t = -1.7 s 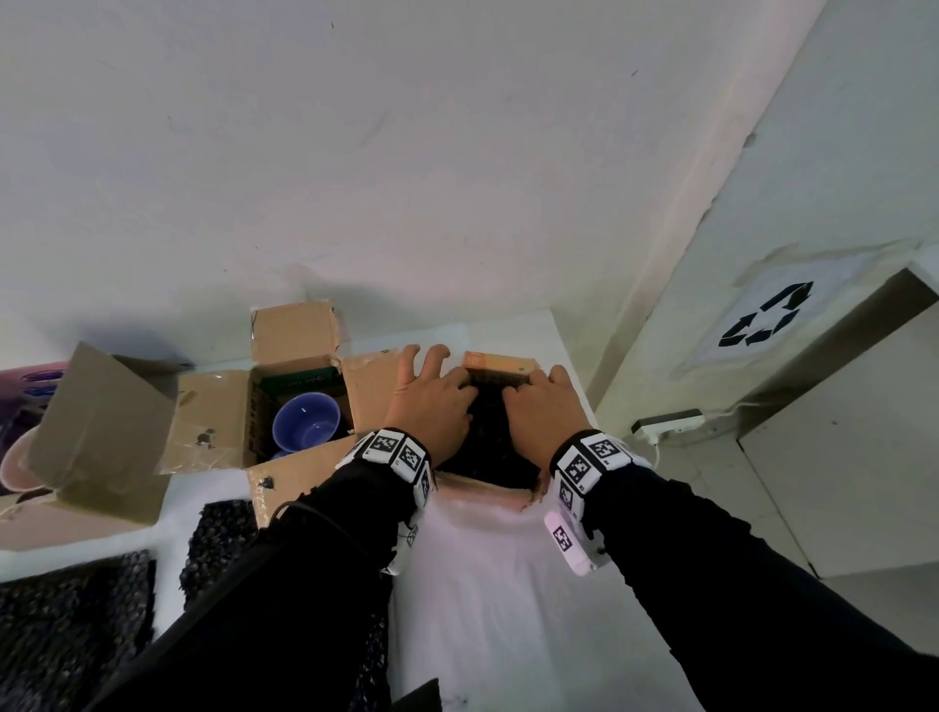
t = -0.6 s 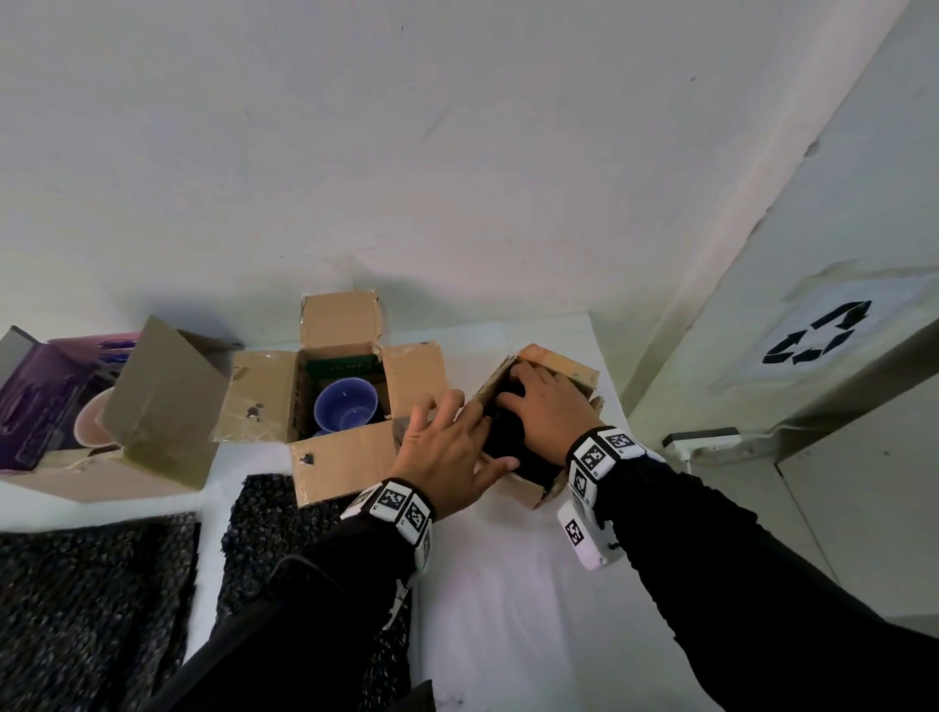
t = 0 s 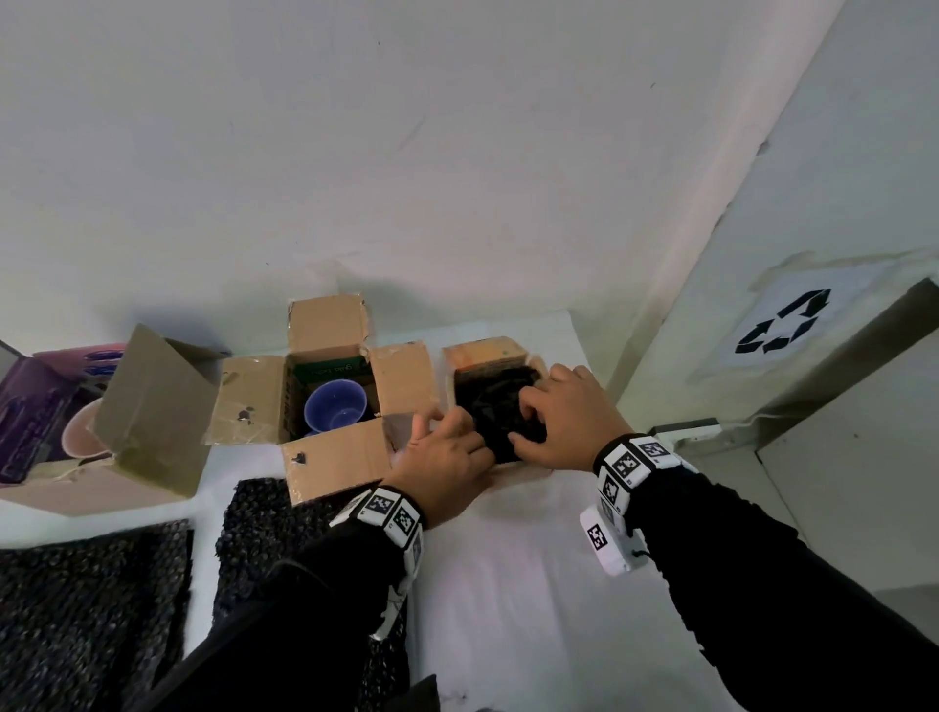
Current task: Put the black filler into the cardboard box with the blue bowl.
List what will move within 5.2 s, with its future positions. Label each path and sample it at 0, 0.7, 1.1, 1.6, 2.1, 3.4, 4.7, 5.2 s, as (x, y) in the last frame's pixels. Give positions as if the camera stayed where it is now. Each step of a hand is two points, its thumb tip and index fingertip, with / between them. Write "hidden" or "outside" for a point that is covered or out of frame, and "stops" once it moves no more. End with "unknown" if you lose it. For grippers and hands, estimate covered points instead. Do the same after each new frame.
small cardboard box with orange-printed lid: (496, 410) (511, 423) (511, 423) (513, 423) stops
crumpled black filler: (496, 408) (519, 428) (517, 437) (519, 437) (516, 432) (511, 420) (514, 419) (508, 427)
left hand: (490, 477)/(477, 471) (505, 408)/(537, 379) (505, 417)/(519, 394) (508, 416)/(517, 400) (504, 409)/(522, 384) (466, 497)/(475, 489) (472, 494)/(476, 475) (502, 477)/(486, 428)
right hand: (515, 437)/(538, 424) (543, 436)/(542, 424) (542, 433)/(543, 414) (546, 432)/(542, 415) (545, 441)/(548, 431) (537, 482)/(519, 474) (510, 496)/(518, 483) (533, 408)/(532, 396)

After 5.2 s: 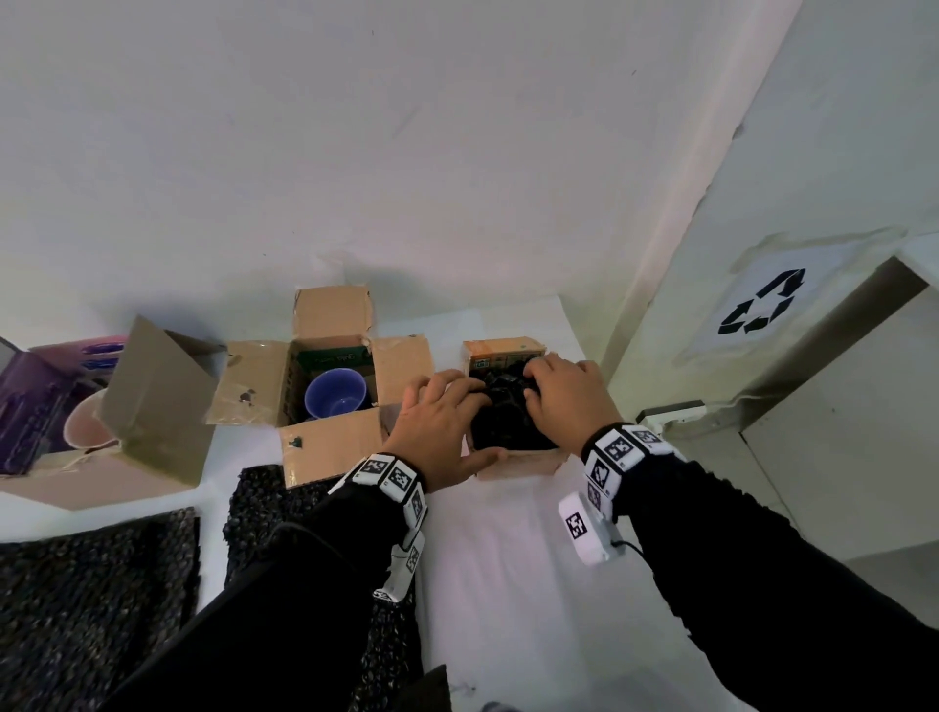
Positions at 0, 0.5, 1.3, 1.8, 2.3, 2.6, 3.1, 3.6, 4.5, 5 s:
small cardboard box with orange-printed lid: (512, 407) (507, 401) (509, 403) (510, 404) (515, 404) (516, 402) (514, 413) (514, 408) (517, 405) (517, 378)
left hand: (503, 451)/(485, 406) (506, 448)/(482, 402) (492, 463)/(485, 454) (493, 462)/(487, 452) (485, 456)/(466, 380) (485, 457)/(464, 386) (482, 457)/(463, 393) (500, 468)/(480, 419) (478, 468)/(482, 418) (483, 432)/(483, 386)
right hand: (529, 386)/(527, 375) (531, 387)/(526, 389) (534, 438)/(562, 435) (534, 429)/(551, 432) (516, 326)/(527, 342) (509, 295)/(518, 282) (535, 408)/(536, 406) (549, 457)/(546, 461) (532, 457)/(558, 422) (548, 420)/(554, 386)

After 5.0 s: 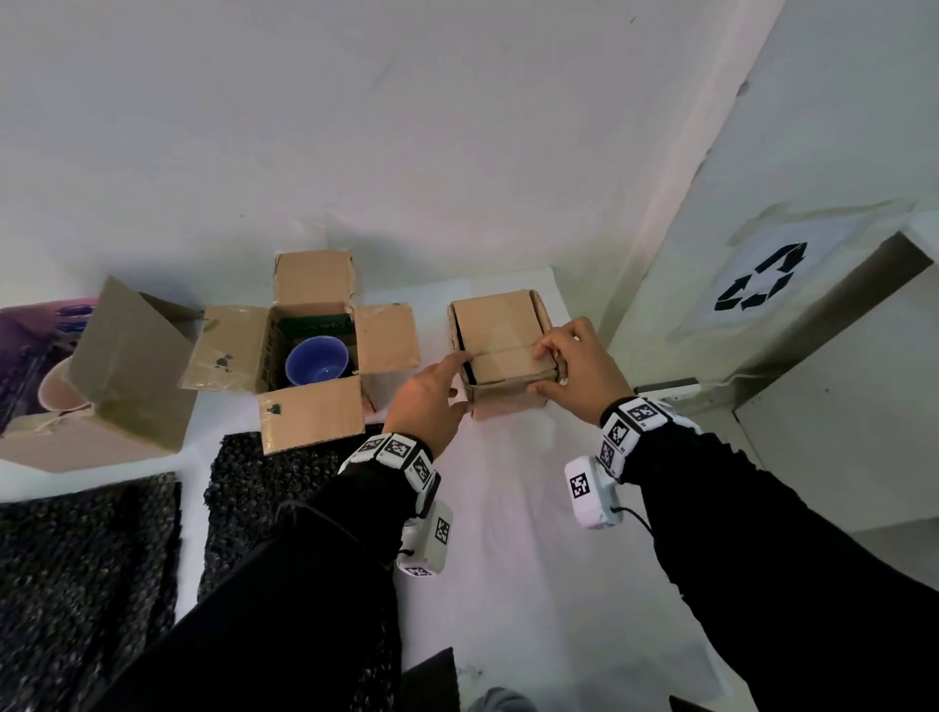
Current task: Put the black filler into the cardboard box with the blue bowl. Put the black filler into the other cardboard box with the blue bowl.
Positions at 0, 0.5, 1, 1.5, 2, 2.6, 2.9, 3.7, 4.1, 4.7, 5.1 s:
black bubble-wrap filler sheet: (286, 499) (286, 499) (306, 581) (318, 515) (343, 503) (305, 342) (323, 296) (319, 331) (321, 340) (315, 324) (312, 324)
left hand: (466, 403)/(467, 356) (365, 455)/(369, 438) (260, 579)/(267, 534) (248, 512)/(258, 479) (286, 558)/(279, 545) (238, 386)/(209, 315) (265, 313)/(264, 303) (291, 337)/(295, 311) (290, 349)/(291, 328) (283, 335)/(278, 348) (276, 356)/(283, 355)
right hand: (532, 392)/(540, 358) (386, 441)/(396, 409) (314, 579)/(324, 551) (362, 490)/(353, 487) (398, 482)/(375, 481) (336, 370)/(342, 342) (348, 301)/(347, 282) (340, 333)/(323, 316) (329, 361)/(329, 328) (345, 334)/(349, 330) (349, 340)/(347, 333)

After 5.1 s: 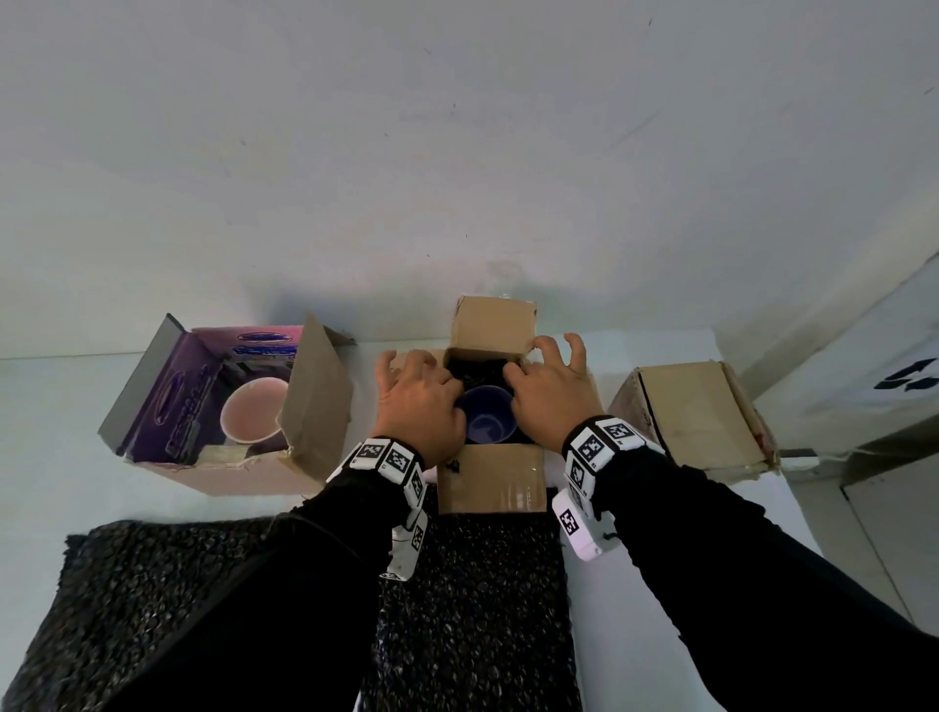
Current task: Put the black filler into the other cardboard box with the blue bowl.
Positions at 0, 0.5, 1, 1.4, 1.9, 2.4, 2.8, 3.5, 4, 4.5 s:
black bubble-wrap filler sheet: hidden hidden (471, 643) (474, 634) (504, 546) (513, 480) (501, 404) (500, 427) (486, 432) (485, 438)
left hand: (456, 408)/(453, 404) (471, 438)/(456, 437) (427, 603)/(456, 577) (453, 632)/(443, 585) (460, 571)/(472, 514) (450, 497)/(489, 460) (473, 395)/(462, 390) (478, 436)/(481, 429) (468, 441)/(476, 441) (468, 430)/(474, 422)
right hand: (523, 395)/(518, 387) (525, 405)/(522, 402) (486, 671)/(498, 593) (509, 597)/(489, 574) (534, 547)/(530, 505) (519, 512)/(515, 470) (498, 403)/(495, 388) (499, 433)/(497, 424) (504, 431)/(499, 423) (511, 435)/(501, 441)

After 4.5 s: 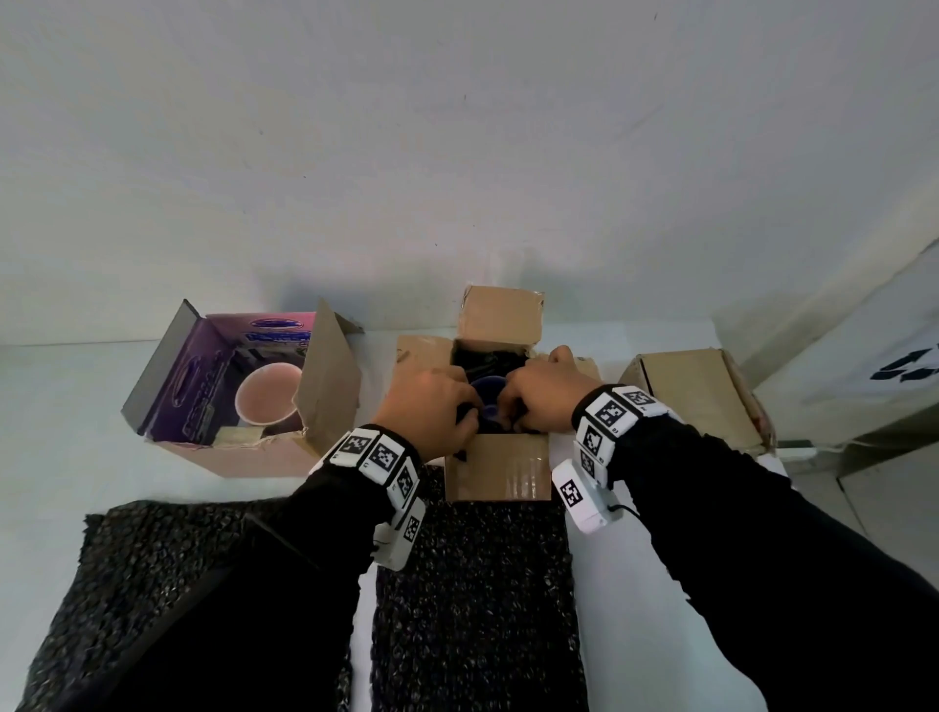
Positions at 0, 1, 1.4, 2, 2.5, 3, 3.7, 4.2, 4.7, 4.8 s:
black bubble-wrap filler sheet: (477, 595) (477, 595) (477, 595) (477, 595) (477, 595) (477, 595) (477, 595) (477, 595) (481, 624) (483, 599)
left hand: (476, 413)/(481, 406) (453, 406)/(447, 411) (450, 396)/(446, 392) (453, 416)/(451, 403) (455, 420)/(444, 407) (466, 436)/(471, 416) (470, 450)/(459, 440) (464, 471)/(479, 434) (468, 609)/(494, 519) (463, 596)/(486, 532)
right hand: (517, 418)/(507, 425) (523, 409)/(525, 411) (513, 418)/(520, 425) (495, 416)/(467, 418) (479, 408)/(453, 405) (485, 448)/(506, 434) (504, 453)/(529, 423) (523, 511)/(524, 502) (507, 582)/(504, 569) (507, 571)/(502, 560)

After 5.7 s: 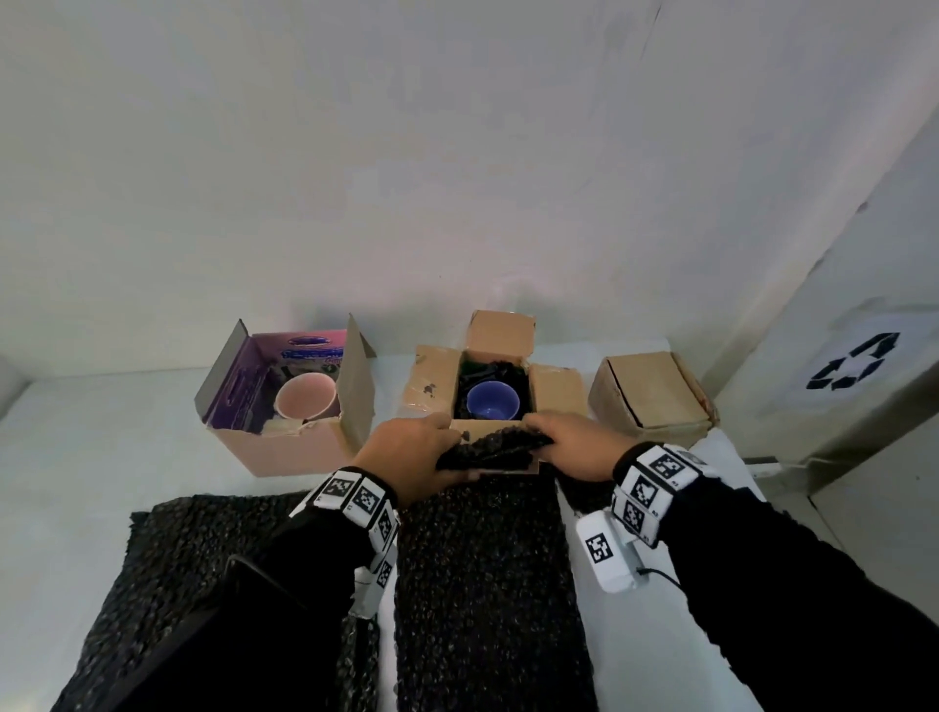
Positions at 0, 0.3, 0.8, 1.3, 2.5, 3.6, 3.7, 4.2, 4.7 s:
black bubble-wrap filler sheet: (496, 448) (491, 403) (471, 365) (484, 382) (475, 386) (476, 373) stops
left hand: (479, 475)/(446, 449) (468, 414)/(462, 398) (459, 390)/(457, 376) (468, 412)/(462, 421) (483, 434)/(456, 429) (502, 426)/(463, 416) (501, 427)/(462, 417) (501, 429)/(468, 414) (485, 442)/(466, 422)
right hand: (528, 448)/(515, 437) (509, 399)/(510, 385) (496, 344)/(484, 336) (483, 375)/(460, 373) (477, 386)/(472, 379) (494, 358)/(490, 358) (495, 368)/(484, 366) (498, 398)/(484, 389) (498, 388)/(479, 377)

